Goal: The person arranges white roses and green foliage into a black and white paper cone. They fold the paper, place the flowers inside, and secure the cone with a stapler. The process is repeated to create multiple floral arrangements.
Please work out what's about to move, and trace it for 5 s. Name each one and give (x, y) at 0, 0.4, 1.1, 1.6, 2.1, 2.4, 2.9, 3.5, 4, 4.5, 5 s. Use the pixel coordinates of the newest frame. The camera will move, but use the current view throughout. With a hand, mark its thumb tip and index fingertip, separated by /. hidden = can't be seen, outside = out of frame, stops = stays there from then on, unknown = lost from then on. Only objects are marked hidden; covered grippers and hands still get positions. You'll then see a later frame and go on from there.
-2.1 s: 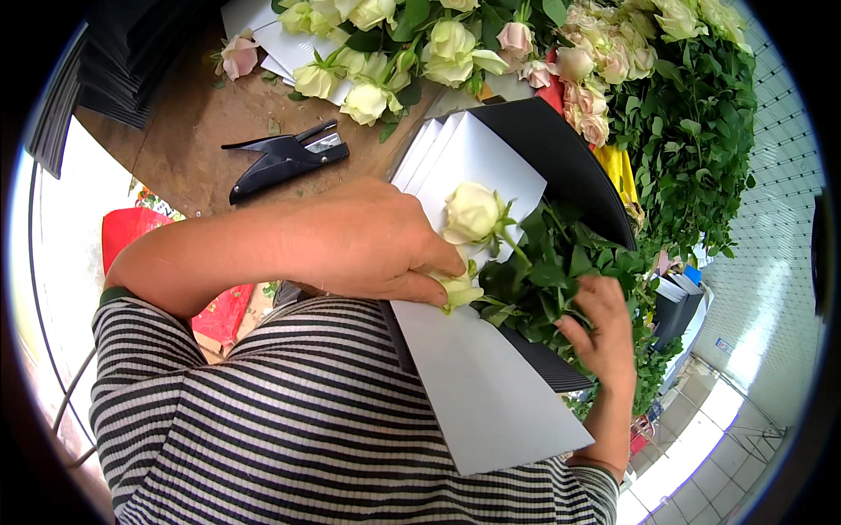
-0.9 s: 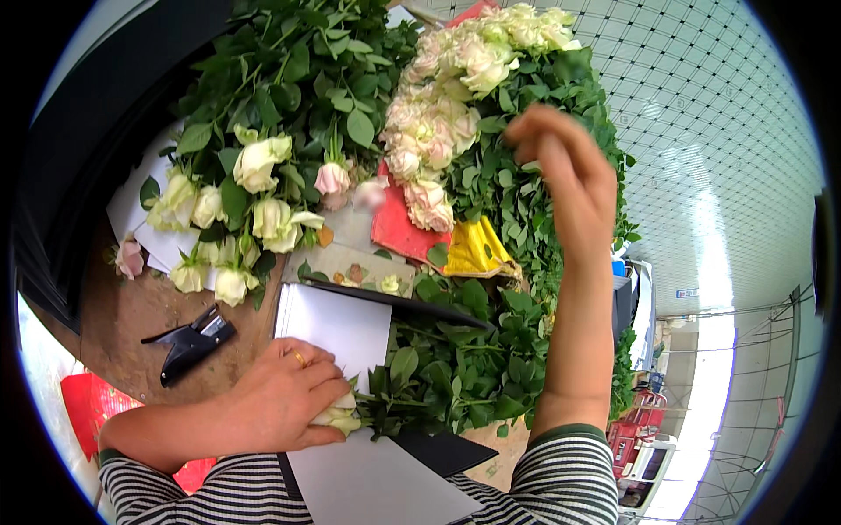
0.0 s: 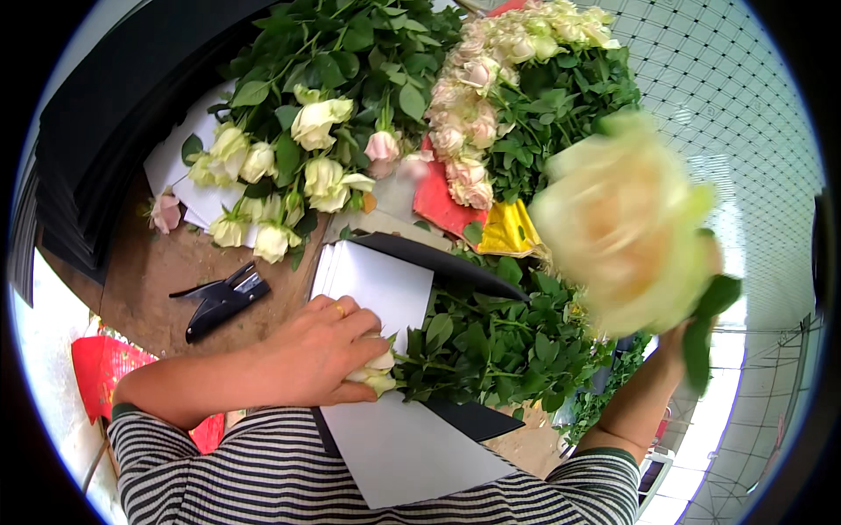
peach-cream rose: (620, 226) (392, 308) (378, 317) (370, 313) (370, 313) (370, 313) (370, 313) hidden hidden hidden hidden
pale pink rose: hidden hidden hidden hidden (405, 302) (406, 277) (383, 280) (377, 287) stops
cream-pink rose: hidden hidden hidden hidden hidden hidden hidden (511, 111) (750, 174) (580, 225) (399, 306)
left hand: (367, 397)/(379, 353) (363, 398)/(372, 355) (361, 394)/(396, 363) (363, 400)/(395, 334) (353, 395)/(380, 344) (367, 397)/(395, 335) (362, 397)/(390, 340) (362, 394)/(390, 337) (363, 394)/(387, 316) (356, 389)/(381, 313) (358, 391)/(387, 318)
right hand: (673, 261)/(684, 228) (479, 344)/(465, 315) (429, 343)/(402, 310) (523, 138)/(533, 120) (509, 326)/(493, 311) (493, 331)/(480, 304) (427, 293)/(410, 268) (562, 100)/(557, 89) (719, 176)/(724, 166) (612, 246)/(617, 222) (461, 310)/(438, 289)

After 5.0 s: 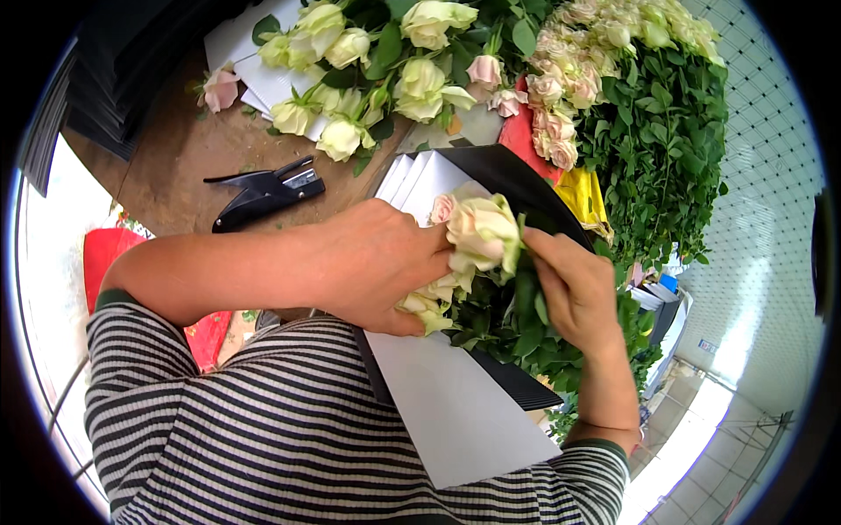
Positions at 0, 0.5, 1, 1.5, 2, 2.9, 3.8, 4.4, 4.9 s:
black corrugated wrapper sheet: (519, 184) (519, 184) (519, 184) (519, 184) (524, 179) (481, 203) (473, 212) (485, 224) (458, 267)
white divider paper strip: (447, 394) (447, 394) (447, 394) (454, 246) (445, 247) (448, 288) (379, 229) stops
cream-pink rose: (484, 232) (468, 185) (465, 179) hidden hidden hidden hidden hidden hidden
left hand: (406, 320)/(457, 244) (410, 319)/(460, 241) (403, 305)/(452, 237) (426, 204)/(449, 175) (454, 301)/(496, 235) (427, 321)/(471, 264) (451, 205)/(422, 232) (437, 205)/(426, 212) (445, 188)/(429, 209)
right hand: (541, 254)/(529, 223) (519, 223)/(499, 194) (536, 384)/(521, 341) (507, 244)/(490, 263) (533, 208)/(556, 193) (501, 242)/(498, 223) (484, 244)/(486, 232) (479, 321)/(497, 307) (459, 251)/(482, 261)

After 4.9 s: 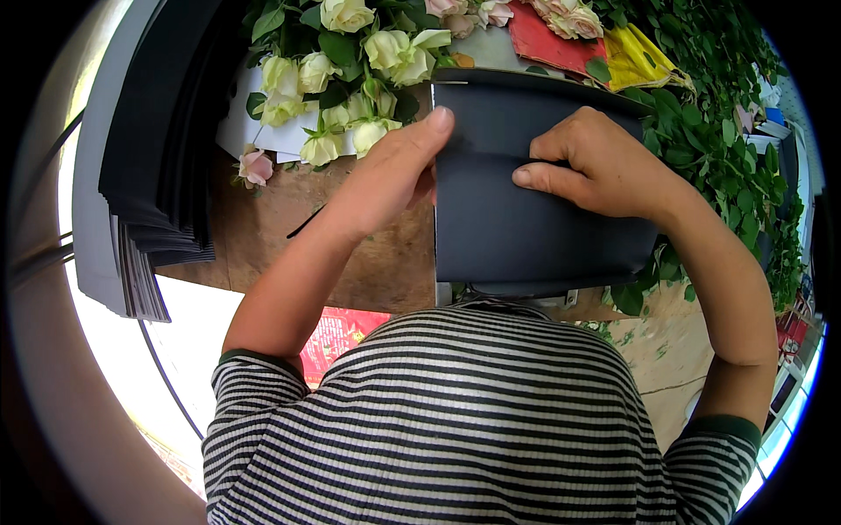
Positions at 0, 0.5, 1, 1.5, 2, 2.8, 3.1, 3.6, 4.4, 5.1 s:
black plier stapler: (305, 223) (305, 223) (340, 219) (311, 239) (342, 215) (318, 155) (361, 125) (319, 204) (386, 268) (518, 97)
black corrugated wrapper sheet: (532, 197) (535, 191) (525, 182) (534, 187) (536, 195) (535, 191) (535, 192) (540, 184) (531, 179) (571, 171)
left hand: (463, 127)/(472, 154) (463, 144)/(468, 146) (359, 252)/(324, 198) (338, 257)/(359, 185) (361, 223)/(401, 167) (309, 131)/(348, 92) (351, 112)/(357, 78) (314, 179)/(331, 139) (350, 263)/(358, 228) (544, 225)/(491, 89)
right hand: (522, 180)/(558, 178) (478, 113)/(475, 60) (480, 78)/(465, 62) (499, 64)/(482, 53) (494, 67)/(483, 55) (496, 67)/(485, 58) (494, 69)/(488, 58) (495, 64)/(495, 54) (483, 69)/(487, 55) (486, 188)/(507, 88)

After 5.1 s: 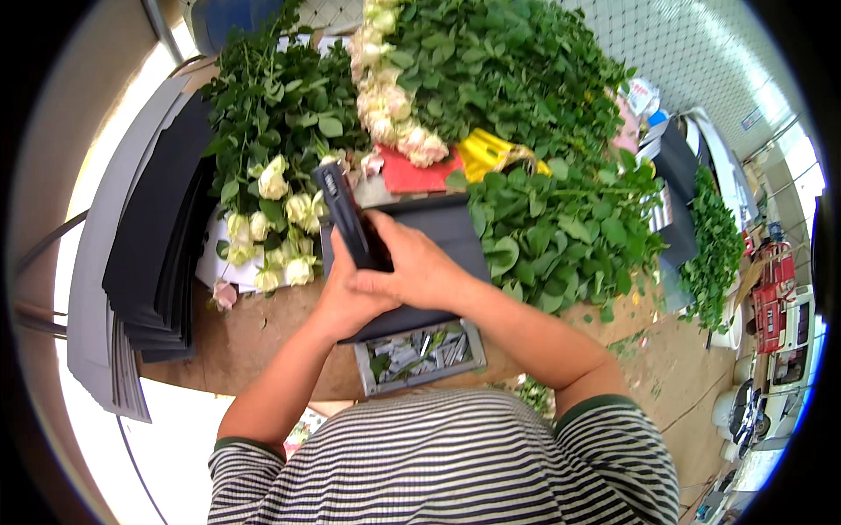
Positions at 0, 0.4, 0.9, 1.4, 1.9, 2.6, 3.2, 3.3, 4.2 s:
black plier stapler: (350, 220) (516, 227) (497, 240) (547, 210) (269, 294) (291, 327) stops
black corrugated wrapper sheet: (414, 256) (410, 267) (413, 270) (415, 268) (407, 260) (405, 265) (419, 252) (427, 243) hidden
bunch of leafy roses: (552, 236) (552, 236) (552, 236) (552, 236) (552, 236) (543, 238) (556, 236) (568, 231) (655, 226)
left hand: (403, 295)/(355, 221) (430, 305)/(420, 246) (431, 312)/(418, 247) (429, 311)/(418, 242) (282, 305)/(261, 276) (331, 324)/(339, 322) (299, 273)/(313, 263) (303, 265)/(313, 252) (392, 223)/(389, 186)
right hand: (353, 277)/(360, 218) (527, 252)/(514, 225) (512, 266)/(500, 237) (547, 233)/(537, 207) (408, 315)/(411, 295) (441, 336)/(453, 333) (527, 256)/(488, 258) (529, 238)/(491, 241) (655, 380)/(628, 322)

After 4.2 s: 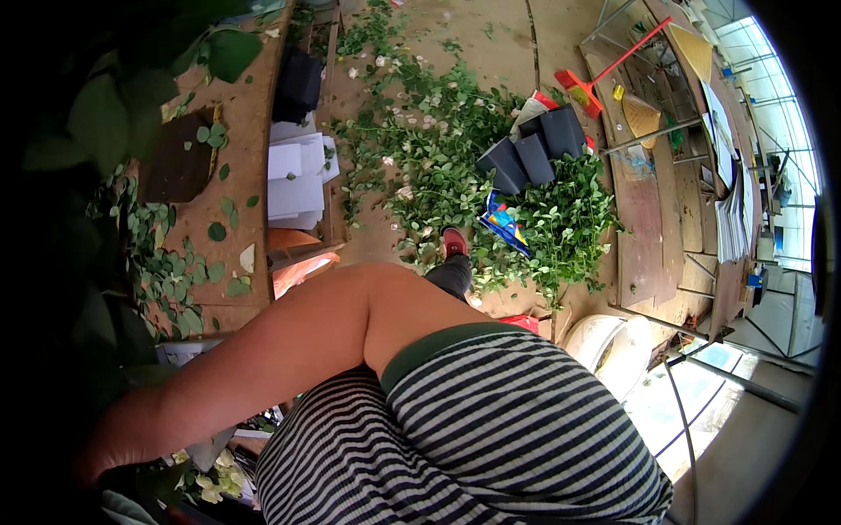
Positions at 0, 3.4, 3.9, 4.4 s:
black corrugated wrapper sheet: hidden outside (237, 521) outside
left hand: (145, 464)/(135, 447) outside outside unknown
right hand: (90, 446)/(86, 435) (396, 160)/(392, 155) (321, 181)/(322, 180) (128, 410)/(93, 402)

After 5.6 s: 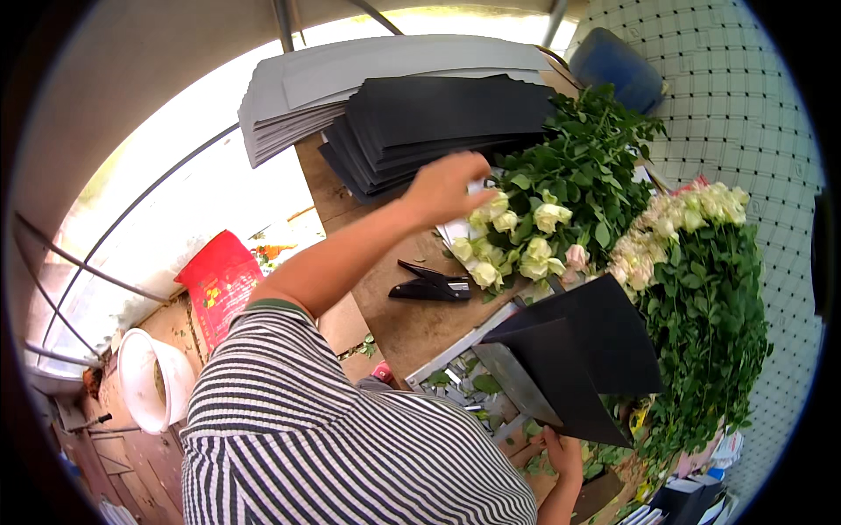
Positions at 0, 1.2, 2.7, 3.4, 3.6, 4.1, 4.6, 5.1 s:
black corrugated wrapper sheet: (565, 354) (534, 390) stops
white divider paper strip: (394, 59) (389, 59) (634, 342) (601, 320) (601, 325) (622, 319) (598, 263) (609, 315)
dark brown block: (598, 493) (577, 501) (607, 455) stops
left hand: (491, 195)/(482, 178) (299, 65)/(298, 65) (528, 359)/(536, 347) (473, 371)/(484, 362) (470, 370)/(476, 353) (519, 364)/(541, 348) (522, 358)/(536, 341) (540, 334)/(534, 340)
right hand: (545, 431)/(549, 416) (599, 465)/(608, 453) (556, 381)/(536, 396) (503, 387)/(507, 392) (511, 381)/(529, 380) (473, 387)/(503, 343) (663, 305)/(672, 300) (625, 471)/(623, 459)

